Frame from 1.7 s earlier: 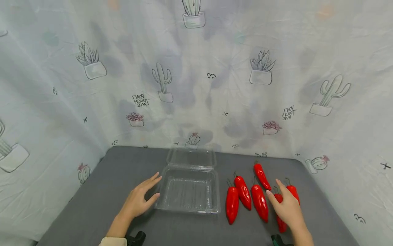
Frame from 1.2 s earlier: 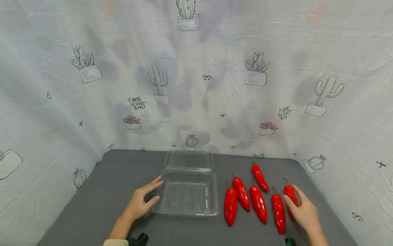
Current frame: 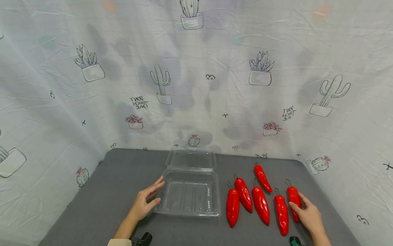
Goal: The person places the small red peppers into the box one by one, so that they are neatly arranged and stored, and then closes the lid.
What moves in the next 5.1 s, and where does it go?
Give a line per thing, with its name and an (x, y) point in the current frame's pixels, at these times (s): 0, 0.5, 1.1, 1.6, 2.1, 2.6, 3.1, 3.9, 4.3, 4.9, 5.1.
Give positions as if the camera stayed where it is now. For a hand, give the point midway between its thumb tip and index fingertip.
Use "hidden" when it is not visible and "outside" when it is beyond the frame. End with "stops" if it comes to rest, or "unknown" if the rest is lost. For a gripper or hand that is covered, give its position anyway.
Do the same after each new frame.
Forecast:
red chili pepper: (295, 203) (295, 204) (297, 205) (295, 203) (292, 197) (278, 194) (267, 192) (235, 191) (221, 188) (200, 188) (195, 189)
right hand: (296, 199) (296, 200) (300, 200) (298, 198) (294, 193) (277, 190) (267, 187) (235, 186) (219, 185) (198, 185) (192, 186)

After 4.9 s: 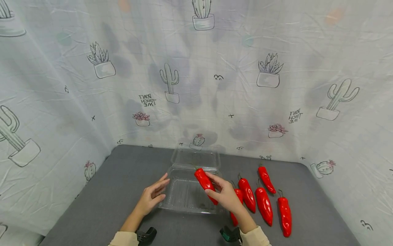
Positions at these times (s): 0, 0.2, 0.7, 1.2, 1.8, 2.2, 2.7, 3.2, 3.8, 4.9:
red chili pepper: (206, 185) (201, 186) (195, 192) (193, 200) stops
right hand: (203, 183) (197, 183) (191, 191) (188, 199) (187, 203) (187, 204) (188, 202) (187, 199) (190, 190) (220, 181)

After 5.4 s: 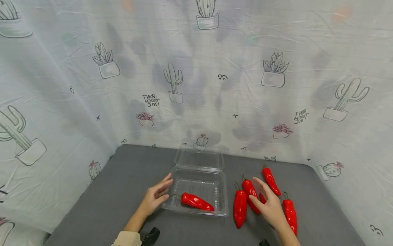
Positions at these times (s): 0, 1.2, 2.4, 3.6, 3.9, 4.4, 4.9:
right hand: (250, 188) (296, 204) (290, 212) stops

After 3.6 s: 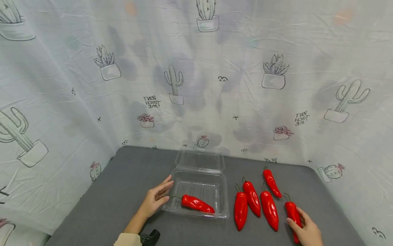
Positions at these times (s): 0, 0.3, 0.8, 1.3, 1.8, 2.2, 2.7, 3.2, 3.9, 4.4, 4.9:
red chili pepper: (294, 221) (295, 221) (295, 220) (295, 220) (293, 218) (292, 217) (287, 215) (282, 215) (271, 215) (260, 217) (252, 213)
right hand: (292, 216) (292, 214) (294, 215) (294, 213) (292, 212) (291, 211) (285, 209) (279, 208) (267, 208) (256, 210) (246, 206)

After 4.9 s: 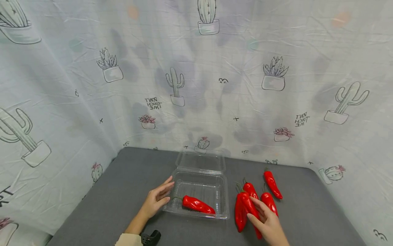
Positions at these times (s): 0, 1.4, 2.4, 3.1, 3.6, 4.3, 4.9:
red chili pepper: (252, 213) (217, 192) (205, 189) (204, 194) (203, 196) stops
right hand: (246, 207) (211, 187) (199, 187) (196, 193) (195, 197) (195, 194) (195, 190)

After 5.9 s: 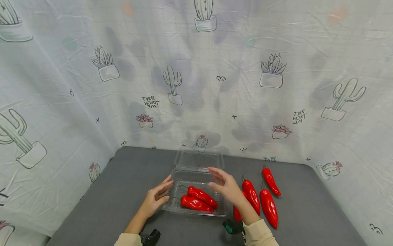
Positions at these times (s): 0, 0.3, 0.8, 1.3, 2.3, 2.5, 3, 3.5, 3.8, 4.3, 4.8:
red chili pepper: (270, 182) (270, 182) (270, 182) (270, 182) (270, 181) (270, 181) (271, 180) (271, 180) (271, 177) (268, 176) (259, 173)
right hand: (207, 177) (221, 174) (248, 169) (265, 169) (269, 179) (269, 179) (271, 179) (271, 179) (271, 177) (268, 175) (258, 171)

